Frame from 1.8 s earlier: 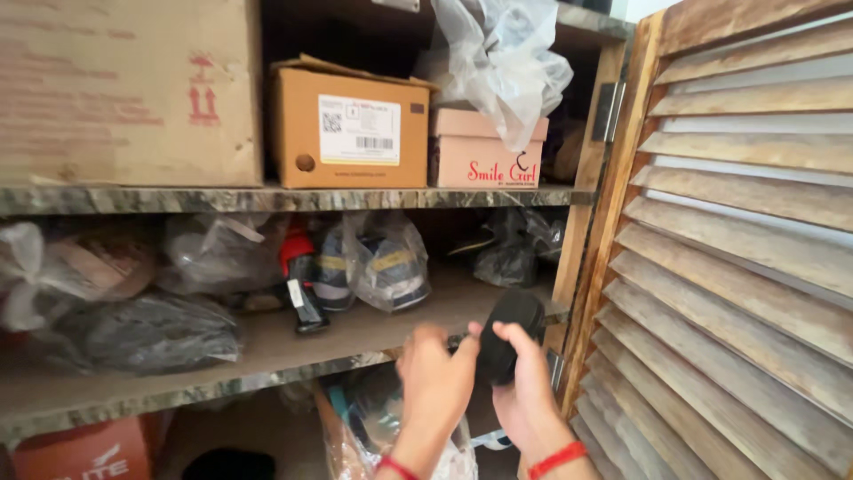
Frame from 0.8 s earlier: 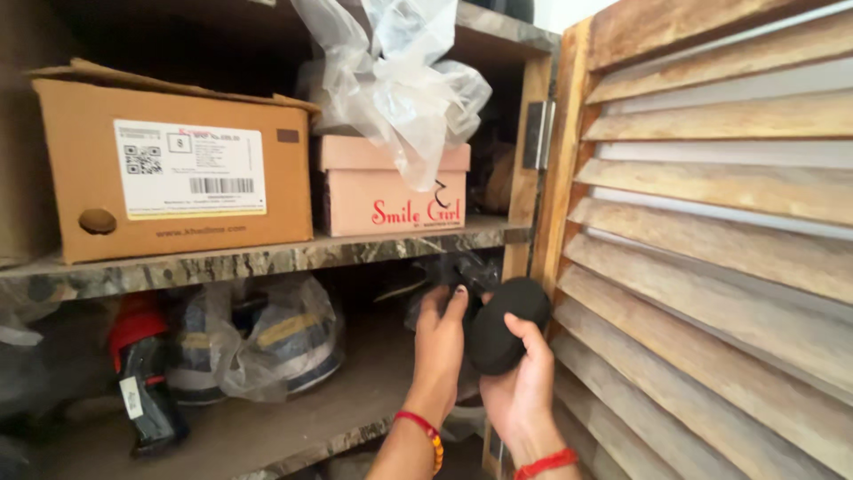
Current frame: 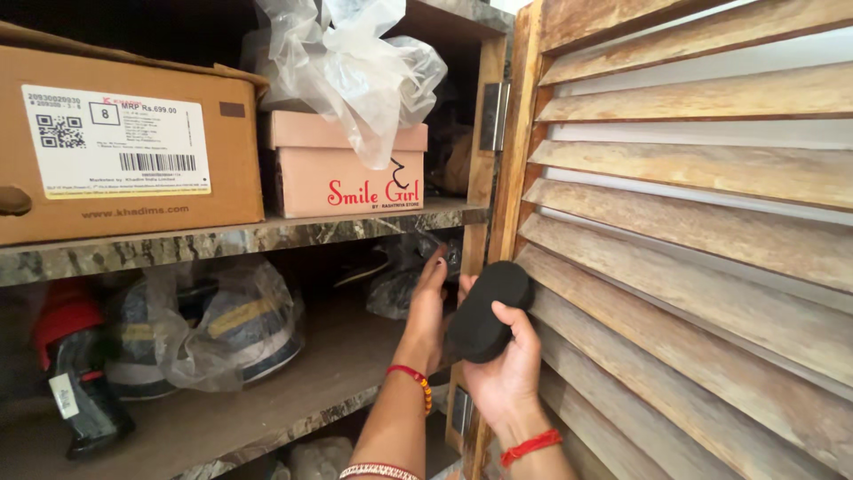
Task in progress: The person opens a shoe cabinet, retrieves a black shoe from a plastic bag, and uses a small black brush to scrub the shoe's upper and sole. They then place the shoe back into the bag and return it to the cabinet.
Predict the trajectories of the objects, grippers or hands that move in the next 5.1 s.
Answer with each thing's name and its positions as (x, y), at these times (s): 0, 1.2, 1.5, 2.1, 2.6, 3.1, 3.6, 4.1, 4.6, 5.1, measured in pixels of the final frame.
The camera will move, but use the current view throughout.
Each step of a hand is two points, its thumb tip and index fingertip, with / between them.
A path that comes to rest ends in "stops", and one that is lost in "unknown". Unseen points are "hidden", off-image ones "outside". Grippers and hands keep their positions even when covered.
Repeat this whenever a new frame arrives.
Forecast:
black oval shoe brush: (488, 311) (478, 322) (466, 339) (476, 328) (476, 331) (457, 350) (452, 397) outside outside (455, 412)
empty clear plastic bag: (397, 291) (389, 332) (355, 395) (409, 419) hidden hidden hidden hidden hidden hidden
brown sandal with white stripe: hidden (396, 313) (396, 313) (396, 313) (400, 309) (330, 382) outside outside outside outside
left hand: (439, 263)/(442, 249) (350, 298)/(342, 301) (301, 343)/(277, 354) (395, 331)/(374, 314) (404, 337)/(410, 330) (319, 423)/(335, 398) outside outside outside (411, 388)/(399, 368)
right hand: (499, 307)/(478, 282) (489, 318)/(472, 292) (475, 331)/(465, 307) (477, 319)/(467, 303) (477, 324)/(462, 308) (460, 340)/(450, 323) (461, 387)/(452, 375) outside/(435, 478) outside (455, 404)/(435, 385)

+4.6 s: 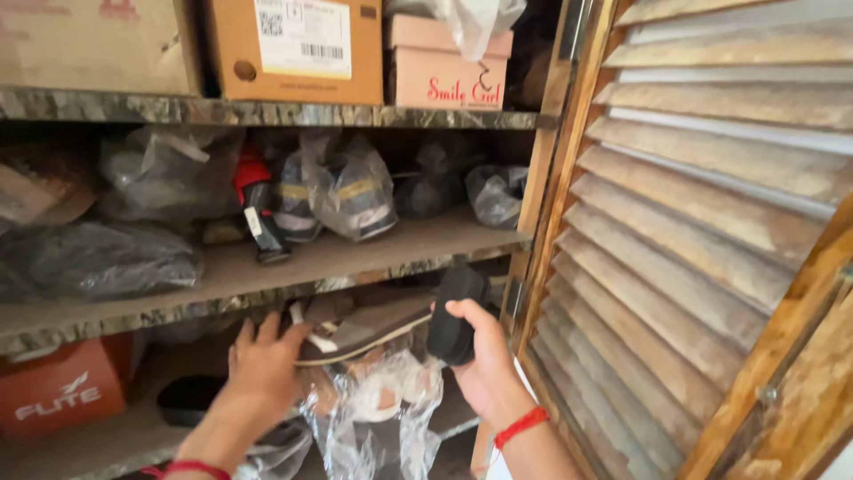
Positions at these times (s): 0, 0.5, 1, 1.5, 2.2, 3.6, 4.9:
black oval shoe brush: (456, 313) (506, 263) (526, 252) (519, 240) (478, 234) (260, 386) (275, 376)
brown sandal with white stripe: (363, 327) (348, 310) stops
footwear in whitish plastic bag: (497, 195) (497, 195) (490, 186) (464, 214) (427, 229) outside (224, 385)
left hand: (298, 373)/(307, 320) (475, 243)/(466, 232) (498, 241)/(496, 214) (424, 251)/(431, 227) (425, 214)/(373, 243) outside (240, 379)/(196, 433)
right hand: (457, 306)/(444, 300) (506, 256)/(492, 248) (522, 246)/(513, 237) (522, 229)/(514, 225) (477, 229)/(467, 223) (251, 381)/(230, 364) (259, 376)/(267, 358)

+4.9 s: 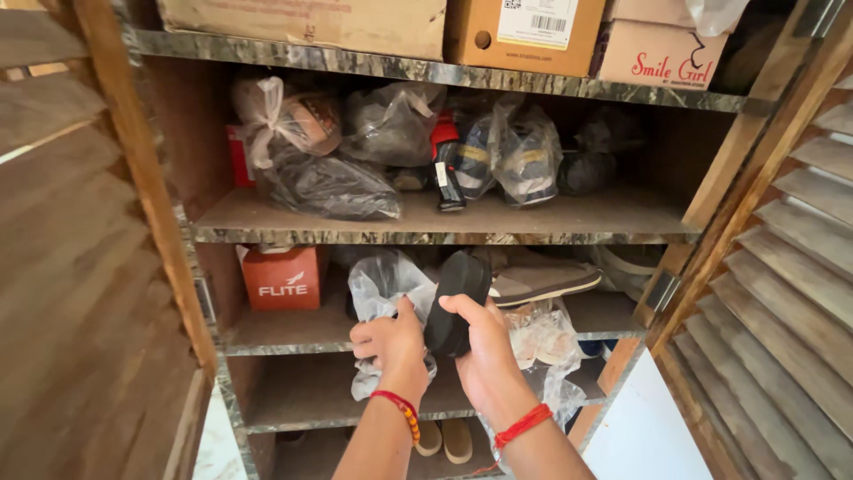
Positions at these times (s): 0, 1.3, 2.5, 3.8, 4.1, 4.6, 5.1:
black oval shoe brush: (457, 303) (506, 272) (583, 185) (589, 177) (588, 176) (588, 180) (579, 179)
black leather slip-on shoe: (586, 173) (586, 173) (586, 173) hidden hidden (600, 180) (614, 193)
clear plastic bag for the black shoe: (586, 171) (586, 171) (586, 171) hidden hidden (600, 177) (615, 189)
footwear in whitish plastic bag: (391, 300) (408, 271) stops
left hand: (407, 299)/(367, 331) (478, 252)/(459, 250) (593, 195)/(563, 173) (604, 190)/(569, 173) (600, 194)/(574, 173) (598, 194)/(574, 175) (594, 186)/(558, 169)
right hand: (449, 299)/(449, 286) (509, 268)/(504, 258) (608, 196)/(601, 190) (588, 164)/(595, 142) (582, 181)/(578, 159) (591, 190)/(601, 170) (604, 205)/(632, 181)

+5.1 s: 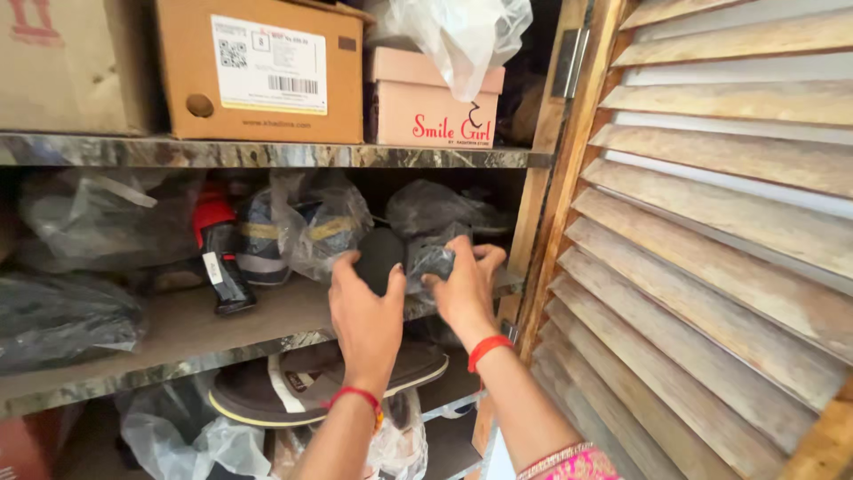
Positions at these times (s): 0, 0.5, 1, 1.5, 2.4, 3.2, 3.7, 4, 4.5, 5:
black oval shoe brush: (378, 260) (385, 298) (355, 297) (323, 317) (255, 385) (227, 399) (233, 399) (220, 409) outside outside
black leather slip-on shoe: (435, 263) (435, 286) (416, 314) (383, 325) (359, 358) (343, 359) (355, 364) (355, 377) (311, 407) (291, 463)
clear plastic bag for the black shoe: (435, 259) (438, 269) (419, 314) (386, 329) (349, 386) (325, 388) (333, 396) (326, 414) (276, 461) outside
crumpled clear plastic sandal bag: (437, 209) (437, 209) (437, 209) (447, 219) (482, 255) (442, 257) (440, 237) (453, 264) (500, 339) (500, 469)
second brown sandal with white stripe: (473, 220) (473, 220) (473, 220) (464, 233) (446, 244) (427, 241) (469, 235) (481, 275) (445, 282) (466, 340)
left hand: (397, 266)/(354, 251) (408, 269)/(390, 297) (392, 290)/(391, 309) (355, 300)/(335, 321) (291, 370)/(276, 363) (260, 392)/(240, 387) (266, 416)/(244, 399) (251, 429)/(225, 407) outside outside
right hand: (427, 279)/(449, 248) (425, 310)/(443, 281) (467, 274)/(462, 275) (413, 256)/(420, 212) (485, 263)/(489, 282) (447, 261)/(454, 234) (430, 233)/(426, 214) (425, 249)/(436, 225) (448, 297)/(453, 263) (470, 403)/(475, 354)

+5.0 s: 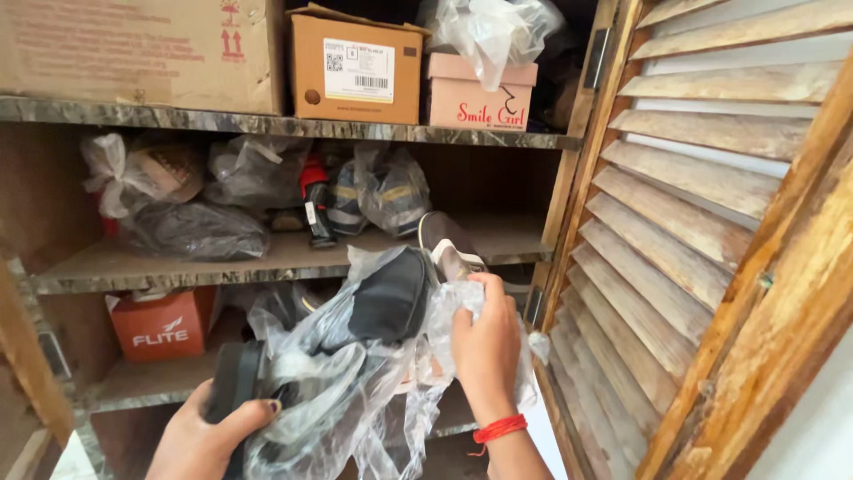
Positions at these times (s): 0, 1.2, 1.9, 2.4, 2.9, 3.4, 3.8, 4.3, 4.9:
black oval shoe brush: (236, 393) (260, 398) (335, 416) (351, 423) (355, 417) (357, 398) (338, 385) (309, 394) (303, 413)
black leather slip-on shoe: (353, 341) (365, 374) (421, 407) (435, 430) (449, 397) (453, 364) (437, 354) (397, 349) (418, 360)
clear plastic bag for the black shoe: (327, 380) (334, 411) (394, 440) (412, 455) (420, 422) (422, 385) (402, 374) (365, 380) (369, 376)
crumpled clear plastic sandal bag: (469, 333) (462, 412) outside outside hidden hidden hidden hidden hidden
second brown sandal with white stripe: (450, 248) (449, 329) hidden hidden outside hidden hidden hidden hidden
left hand: (266, 408)/(251, 390) (286, 403)/(277, 394) (362, 427)/(356, 412) (377, 444)/(370, 421) (380, 442)/(369, 404) (391, 425)/(369, 382) (368, 408)/(354, 371) (336, 424)/(325, 380) (323, 448)/(318, 380)
right hand: (468, 311)/(475, 280) (476, 375)/(501, 355) (500, 418)/(525, 416) (501, 420)/(498, 413) (450, 377)/(522, 354) (433, 395)/(512, 325) (425, 369)/(499, 336) (421, 364)/(422, 314) (440, 269)/(468, 237)

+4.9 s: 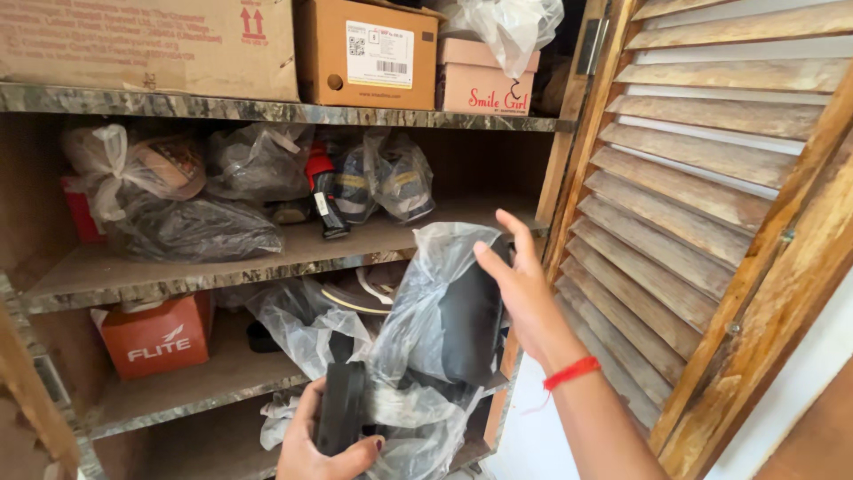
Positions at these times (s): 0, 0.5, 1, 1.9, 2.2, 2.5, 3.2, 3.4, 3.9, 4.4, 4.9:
black oval shoe brush: (343, 409) (321, 387) (362, 329) (309, 447) (323, 392) (412, 397) (407, 323) (409, 314) (462, 285) (479, 255) (457, 256)
black leather slip-on shoe: (460, 340) (449, 358) (449, 378) (520, 269) (493, 315) (464, 337) (415, 312) (400, 323) (390, 333) (379, 345) (369, 339)
clear plastic bag for the black shoe: (420, 360) (412, 377) (399, 414) (388, 456) (359, 475) hidden hidden hidden hidden hidden hidden
left hand: (372, 440)/(349, 375) (350, 404)/(341, 354) (384, 335)/(386, 325) (336, 456)/(328, 443) (345, 414)/(332, 394) (414, 388)/(432, 374) (409, 309)/(413, 298) (398, 303)/(420, 293) (347, 325)/(380, 308) (385, 344)/(388, 325) (374, 342)/(378, 324)
right hand: (480, 249)/(495, 218) (475, 278)/(477, 242) (463, 300)/(454, 257) (582, 218)/(611, 181) (545, 235)/(559, 194) (494, 256)/(503, 217) (465, 242)/(490, 200) (423, 311)/(424, 269) (451, 287)/(461, 243) (460, 267)/(464, 226) (447, 272)/(455, 228)

